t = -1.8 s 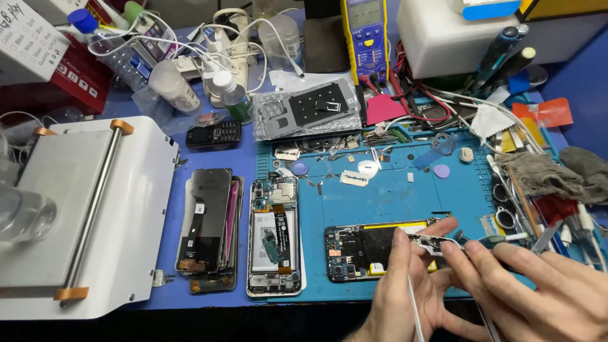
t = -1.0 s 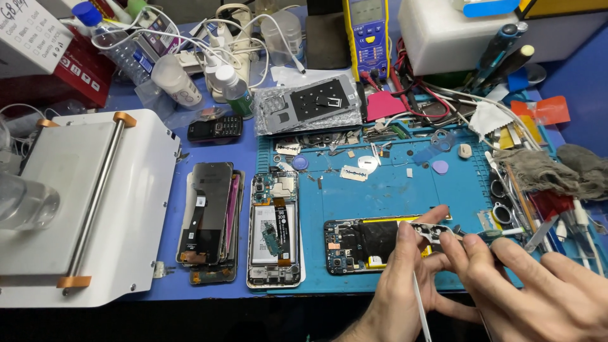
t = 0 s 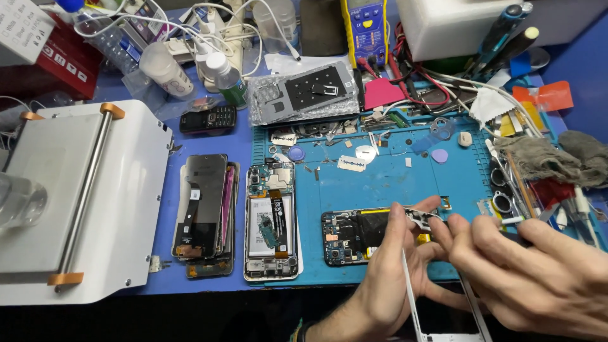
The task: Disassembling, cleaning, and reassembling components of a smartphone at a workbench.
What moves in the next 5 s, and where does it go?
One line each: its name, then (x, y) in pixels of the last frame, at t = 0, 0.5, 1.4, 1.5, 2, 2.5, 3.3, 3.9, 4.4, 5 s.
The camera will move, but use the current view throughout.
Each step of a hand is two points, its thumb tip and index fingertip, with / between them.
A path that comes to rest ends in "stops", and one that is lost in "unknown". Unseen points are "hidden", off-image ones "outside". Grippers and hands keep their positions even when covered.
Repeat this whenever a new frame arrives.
white phone mid-frame: (447, 304) (452, 281) (447, 294) (448, 295) (431, 296) (439, 301) (436, 300) (439, 305) (441, 300) (435, 303)
black curved tweezers: (451, 224) (452, 208) (455, 214) (458, 216) (485, 194) (453, 210) (445, 207) (440, 210) (438, 223) (442, 221)
small grey cleaning wad: hidden hidden hidden hidden (449, 185) (407, 207) (411, 207) hidden hidden hidden
left hand: (391, 204)/(444, 198) (374, 209)/(414, 161) (376, 203)/(420, 173) (374, 202)/(425, 175) (348, 191)/(413, 179) (365, 191)/(437, 179) (367, 191)/(445, 180) (373, 195)/(447, 184) (384, 212)/(455, 206) (381, 205)/(450, 199)
right hand: (470, 244)/(449, 221) (459, 217)/(428, 196) (436, 248)/(420, 212) (454, 235)/(420, 211) (511, 206)/(480, 192) (496, 247)/(444, 210) (480, 258)/(439, 216) (468, 247)/(425, 215) (462, 254)/(422, 221) (472, 254)/(434, 222)

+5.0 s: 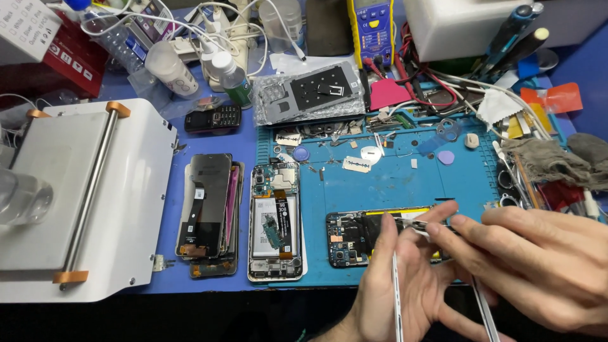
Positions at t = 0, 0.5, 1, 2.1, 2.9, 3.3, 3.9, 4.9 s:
black curved tweezers: (450, 229) (446, 214) (445, 213) (443, 216) (472, 191) (504, 216) (518, 177) (486, 186)
green and white toothbrush: (508, 212) (508, 212) (508, 212) (508, 212) (508, 212) (508, 212) (508, 212) (533, 205)
small grey cleaning wad: hidden hidden hidden hidden (429, 187) (459, 198) (474, 166) (433, 183)
left hand: (387, 213)/(459, 204) (385, 202)/(456, 196) (383, 200)/(454, 194) (382, 207)/(455, 194) (367, 208)/(444, 193) (366, 201)/(440, 188) (358, 202)/(426, 187) (372, 200)/(418, 177)
right hand: (481, 263)/(442, 230) (478, 248)/(431, 220) (478, 242)/(431, 218) (482, 250)/(433, 222) (501, 213)/(477, 195) (525, 221)/(496, 198) (520, 181)/(508, 164) (540, 213)/(538, 167)

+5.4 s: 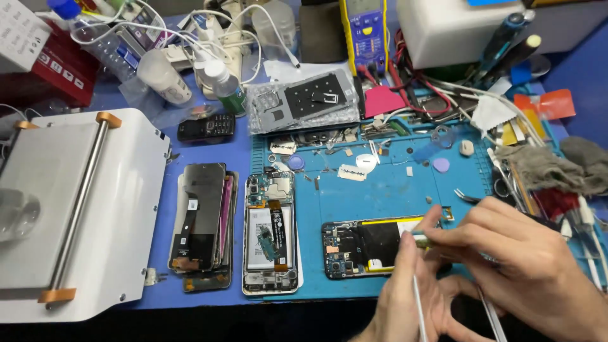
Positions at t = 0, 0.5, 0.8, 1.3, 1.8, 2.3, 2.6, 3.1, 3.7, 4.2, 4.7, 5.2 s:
white phone mid-frame: (458, 318) (451, 321) (447, 321) (451, 336) (447, 330) (413, 318) (419, 319) (428, 323) (412, 294) (405, 284) (411, 273) (428, 280)
green and white toothbrush: (451, 245) (440, 240) (433, 239) (430, 234) (426, 230) (478, 213) (500, 215) (480, 221) (517, 204) (537, 219) (482, 210) (482, 210)
dark precision screwdriver: (482, 248) (482, 248) (482, 248) (482, 248) (482, 248) (482, 248) (482, 248) (482, 248) (482, 248) (482, 248) (493, 236) (472, 238)
left hand: (409, 232)/(444, 210) (400, 229)/(432, 199) (399, 227)/(436, 195) (398, 222)/(433, 191) (395, 220)/(430, 190) (348, 218)/(385, 179) (352, 216)/(389, 181) (358, 215)/(397, 183) (345, 241)/(362, 178) (340, 235)/(349, 176) (351, 237)/(341, 178) (385, 245)/(383, 185)
right hand: (463, 272)/(432, 236) (459, 263)/(440, 237) (451, 263)/(419, 232) (449, 252)/(417, 223) (439, 252)/(420, 224) (488, 219)/(481, 208) (509, 227)/(503, 215) (495, 239)/(481, 222) (530, 210)/(515, 190) (562, 217)/(554, 202) (510, 249)/(504, 225) (463, 241)/(459, 221)

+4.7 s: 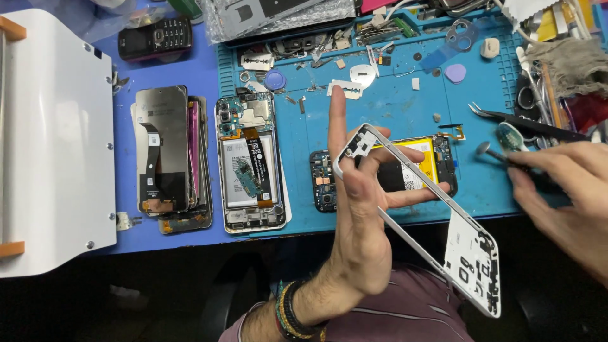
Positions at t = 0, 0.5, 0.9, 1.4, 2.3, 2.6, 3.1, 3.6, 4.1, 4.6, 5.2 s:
white phone mid-frame: (423, 220) (445, 229) (466, 243) (448, 231) (458, 251) (440, 266) (367, 256) (383, 246) (371, 217) (383, 219) (382, 221)
dark precision screwdriver: (524, 169) (509, 175) hidden hidden (495, 177) stops
orange button flex cable: (455, 130) (455, 130) (455, 130) (455, 130) (455, 130) (455, 130) (455, 130) (449, 140) (451, 131) (384, 185) (388, 192)
left hand: (349, 180)/(333, 100) (397, 191)/(389, 108) (441, 218)/(412, 115) (414, 204)/(389, 115) (463, 300)/(467, 318) (371, 299)/(337, 185) (277, 234)/(316, 153) (304, 225)/(330, 146) (333, 222)/(316, 144) (398, 292)/(334, 157) (398, 300)/(333, 159)
right hand: (520, 180)/(519, 154) (477, 175)/(475, 152) (432, 169)/(437, 164) (417, 167)/(421, 156) (476, 222)/(451, 189) (447, 225)/(424, 202) (457, 215)/(433, 203) (458, 135)/(448, 122) (467, 126)/(467, 117) (405, 185)/(403, 171) (405, 191)/(403, 180)

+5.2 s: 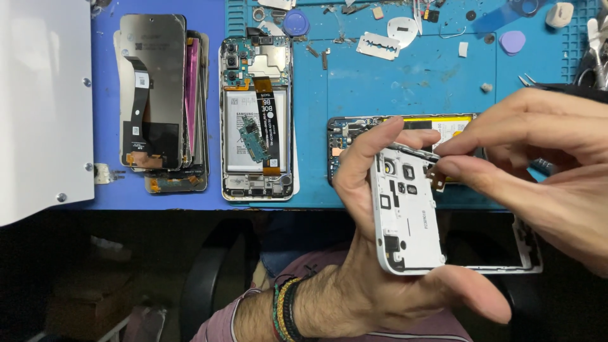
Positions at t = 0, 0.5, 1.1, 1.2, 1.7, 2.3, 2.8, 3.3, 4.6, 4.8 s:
white phone mid-frame: (456, 214) (462, 217) (446, 231) (457, 233) (510, 213) (558, 222) (544, 226) (514, 216) (540, 230) (540, 230)
orange button flex cable: (435, 173) (441, 176) (427, 189) (434, 186) (466, 152) (489, 170) (485, 186) (525, 161) (488, 196) (489, 193)
left hand: (483, 321)/(386, 125) (485, 314)/(392, 127) (428, 255)/(372, 137) (442, 255)/(381, 130) (509, 249)/(430, 85) (574, 323)/(434, 111) (568, 311)/(420, 120) (543, 286)/(420, 126) (547, 304)/(431, 135) (556, 307)/(435, 135)
right hand: (450, 173)/(452, 160) (456, 177)/(458, 164) (432, 189)/(432, 178) (441, 184)/(439, 171) (478, 151)/(471, 151) (497, 174)/(497, 155) (497, 182)/(503, 180) (529, 159)/(507, 160) (517, 201)/(509, 179) (515, 199)/(510, 170)

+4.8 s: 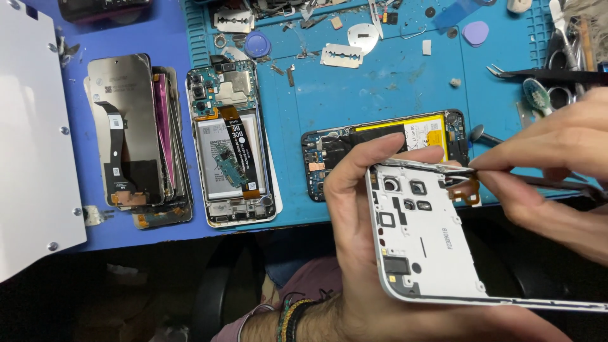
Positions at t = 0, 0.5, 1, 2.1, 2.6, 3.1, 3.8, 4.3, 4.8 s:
white phone mid-frame: (494, 242) (500, 262) (492, 257) (491, 237) (498, 239) (500, 244) (508, 255) (499, 265) (496, 270)
orange button flex cable: (464, 189) (476, 200) (475, 198) (464, 183) (466, 186) (466, 186) (481, 194) (483, 197) (486, 202)
left hand: (508, 330)/(391, 145) (433, 226)/(399, 161) (508, 340)/(390, 149) (513, 332)/(404, 147) (524, 329)/(403, 147) (528, 323)/(414, 151) (507, 294)/(426, 158) (478, 260)/(411, 158) (469, 259)/(409, 166)
right hand: (496, 188)/(486, 160) (517, 198)/(500, 179) (522, 200)/(495, 170) (480, 179)/(472, 160) (477, 188)/(472, 161) (473, 189)/(469, 155) (482, 184)/(490, 164) (495, 180)/(480, 187) (499, 178)/(480, 192)

